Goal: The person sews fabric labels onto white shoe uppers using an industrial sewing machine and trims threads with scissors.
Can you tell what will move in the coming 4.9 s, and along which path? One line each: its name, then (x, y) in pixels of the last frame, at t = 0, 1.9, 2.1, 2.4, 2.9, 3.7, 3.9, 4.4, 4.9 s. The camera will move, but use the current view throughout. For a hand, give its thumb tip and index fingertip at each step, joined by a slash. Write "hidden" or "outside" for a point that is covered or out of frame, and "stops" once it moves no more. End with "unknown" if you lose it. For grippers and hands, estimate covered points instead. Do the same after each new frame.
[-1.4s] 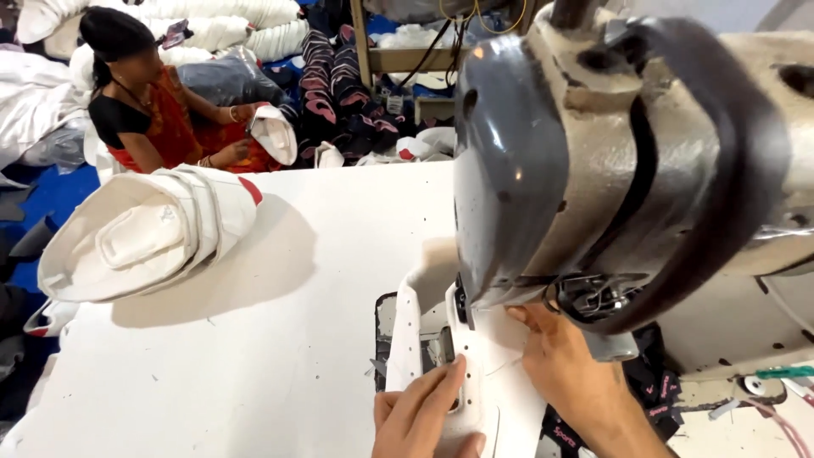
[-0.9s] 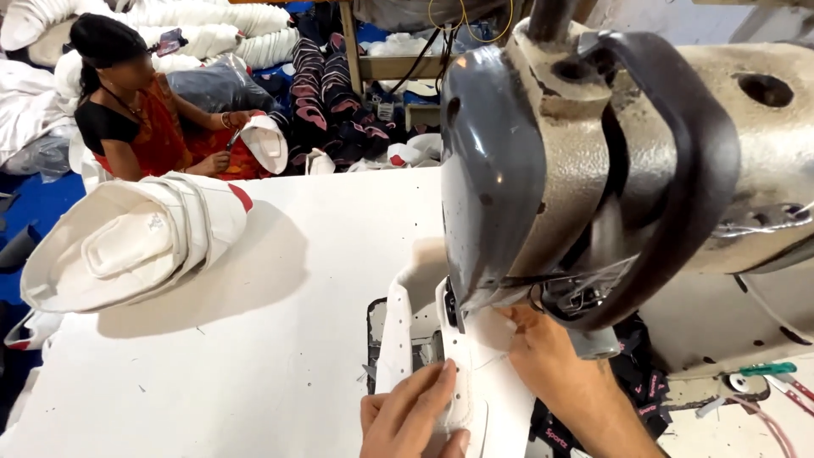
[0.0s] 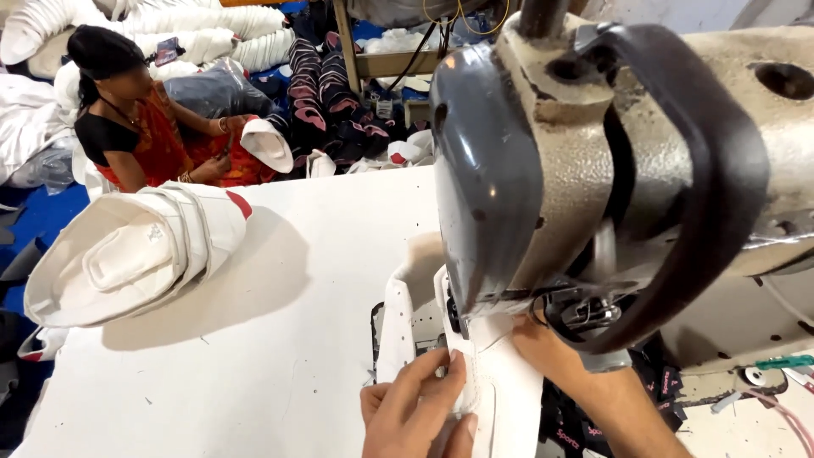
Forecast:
white shoe upper: (458, 356) (306, 399) outside outside outside (328, 195) (328, 195) hidden hidden
white shoe upper with red heel tab: (112, 258) (112, 258) (112, 258) (112, 258) (112, 258) (89, 264) (113, 296) (175, 386) (79, 434)
white shoe upper with red heel tab: (150, 249) (150, 249) (150, 249) (150, 249) (150, 249) (120, 253) (154, 279) (201, 374) (107, 440)
white shoe upper with red heel tab: (193, 235) (193, 235) (193, 235) (193, 235) (193, 235) (165, 239) (199, 258) (232, 361) (93, 431)
brass-handled scissors: hidden (447, 451) (447, 451) outside outside (455, 425) (456, 431) (461, 434) (458, 443)
left hand: (463, 424)/(452, 367) (324, 452)/(303, 398) outside/(279, 431) outside/(305, 447) outside/(303, 446) (188, 286)/(134, 265) (192, 351)/(188, 352) (214, 448)/(174, 396) outside

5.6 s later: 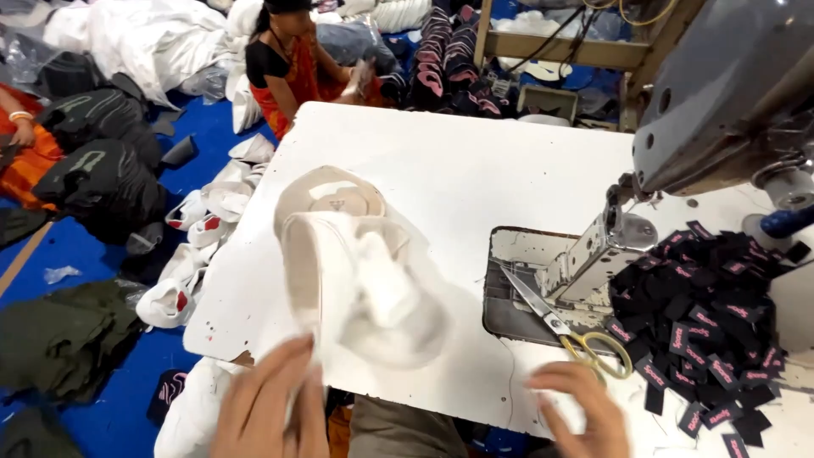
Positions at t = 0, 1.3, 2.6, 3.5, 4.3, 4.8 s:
white shoe upper with red heel tab: (318, 293) (493, 362) (496, 366) (492, 363) (494, 360) (492, 369)
white shoe upper with red heel tab: (384, 299) (340, 269) stops
left hand: (317, 368)/(309, 354) (453, 387)/(444, 359) (450, 388)/(445, 359) (458, 414)/(462, 375) (458, 419)/(466, 379) (440, 416)/(453, 379)
right hand: (537, 399)/(533, 378) (521, 417)/(527, 360) (540, 424)/(537, 359) (542, 413)/(542, 357) (544, 422)/(546, 362) (544, 420)/(539, 355)

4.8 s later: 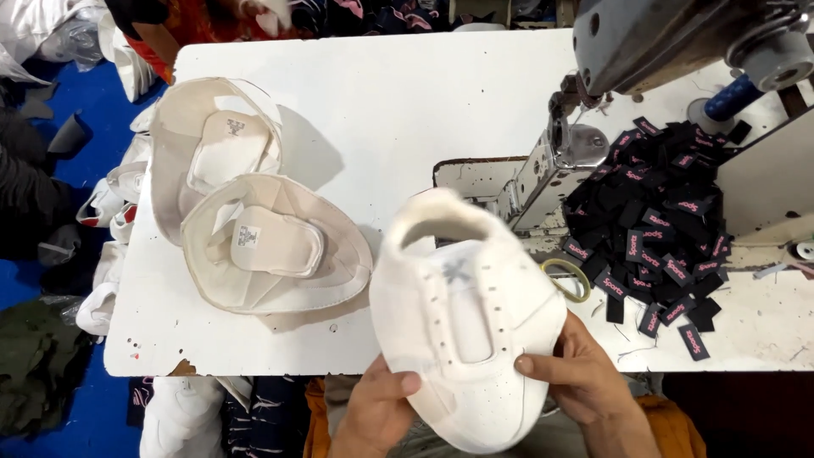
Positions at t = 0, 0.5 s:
white shoe upper with red heel tab: (466, 321) (444, 329)
left hand: (419, 376)/(429, 333) (447, 387)/(436, 316)
right hand: (523, 361)/(513, 294) (517, 355)/(502, 278)

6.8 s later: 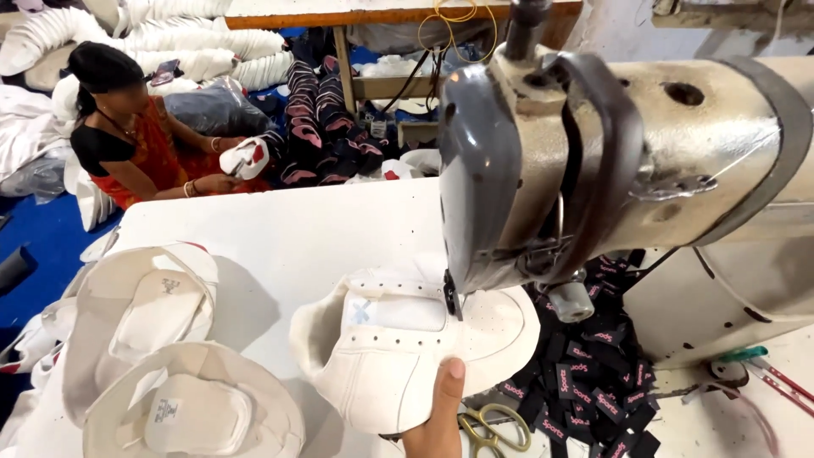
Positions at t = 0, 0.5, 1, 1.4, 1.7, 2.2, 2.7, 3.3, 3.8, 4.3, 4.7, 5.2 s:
white shoe upper with red heel tab: (407, 343) (371, 375) (332, 409) (294, 442) (298, 435) (321, 456) outside outside outside (403, 249) stops
white shoe upper with red heel tab: (193, 410) (193, 410) (193, 410) (193, 410) (193, 410) (193, 410) (193, 410) (193, 410) (193, 410) (188, 429) outside outside
brass-handled scissors: (473, 420) (473, 420) (473, 420) outside outside (441, 456) (433, 456) stops

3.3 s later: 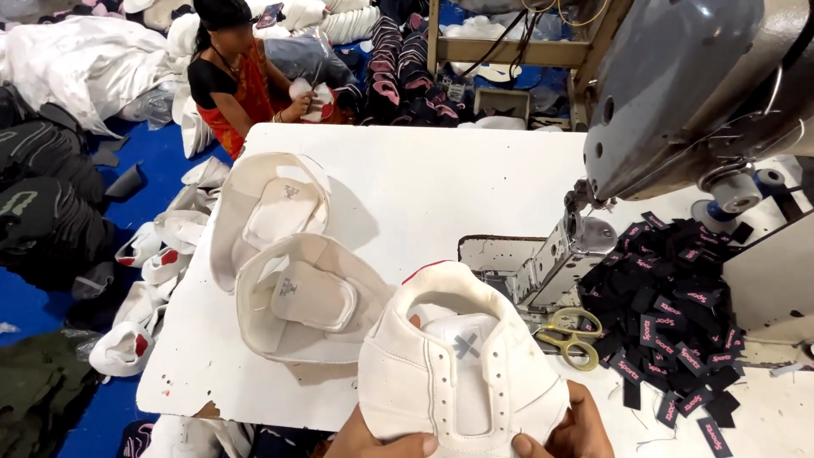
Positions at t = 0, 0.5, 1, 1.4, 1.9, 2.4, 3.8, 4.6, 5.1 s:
white shoe upper with red heel tab: (460, 369) (424, 339) (518, 167) stops
white shoe upper with red heel tab: (312, 299) (312, 299) (312, 303) (414, 361) (450, 361) (449, 363) (452, 370) (457, 366) (458, 365)
left hand: (428, 438)/(428, 356) (421, 383)/(417, 334) (298, 373)/(300, 319) (336, 378)/(339, 355) (377, 372)/(377, 349) (380, 374)/(370, 351) (372, 385)/(361, 352) (377, 382)/(365, 351) (380, 381)/(367, 352)
right hand: (519, 428)/(541, 384) (524, 416)/(521, 387) (503, 419)/(499, 405) (492, 418)/(497, 347) (513, 413)/(522, 340) (511, 413)/(528, 340) (515, 427)/(527, 348) (518, 430)/(537, 350) (515, 427)/(537, 348)

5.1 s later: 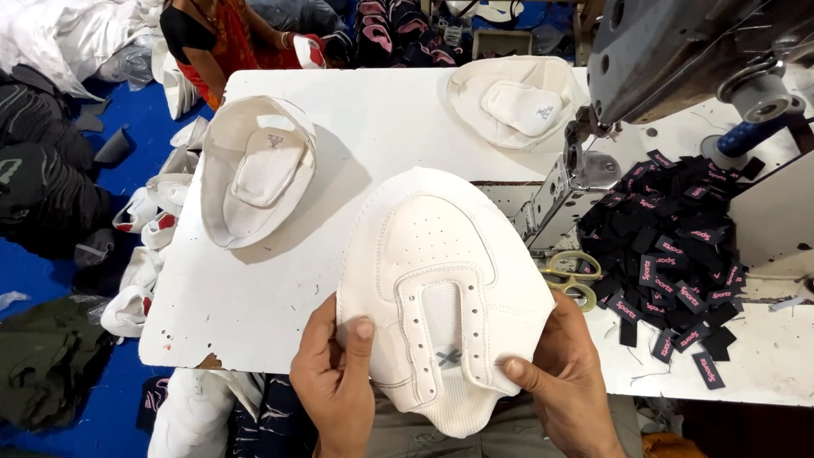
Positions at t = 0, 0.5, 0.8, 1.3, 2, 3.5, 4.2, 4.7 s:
white shoe upper with red heel tab: (441, 299) (440, 301) (440, 304) (441, 310) (436, 316) (485, 309) (442, 317) (444, 315)
left hand: (365, 319)/(353, 293) (363, 320)/(352, 293) (371, 322)/(356, 296) (377, 325)/(365, 301) (382, 330)/(369, 305) (416, 371)/(421, 315) (396, 330)/(374, 284) (395, 336)/(344, 278)
right hand: (500, 358)/(524, 284) (498, 358)/(521, 288) (501, 352)/(520, 287) (504, 346)/(512, 288) (506, 343)/(502, 290) (627, 330)/(595, 311) (497, 355)/(493, 298) (500, 374)/(507, 311)

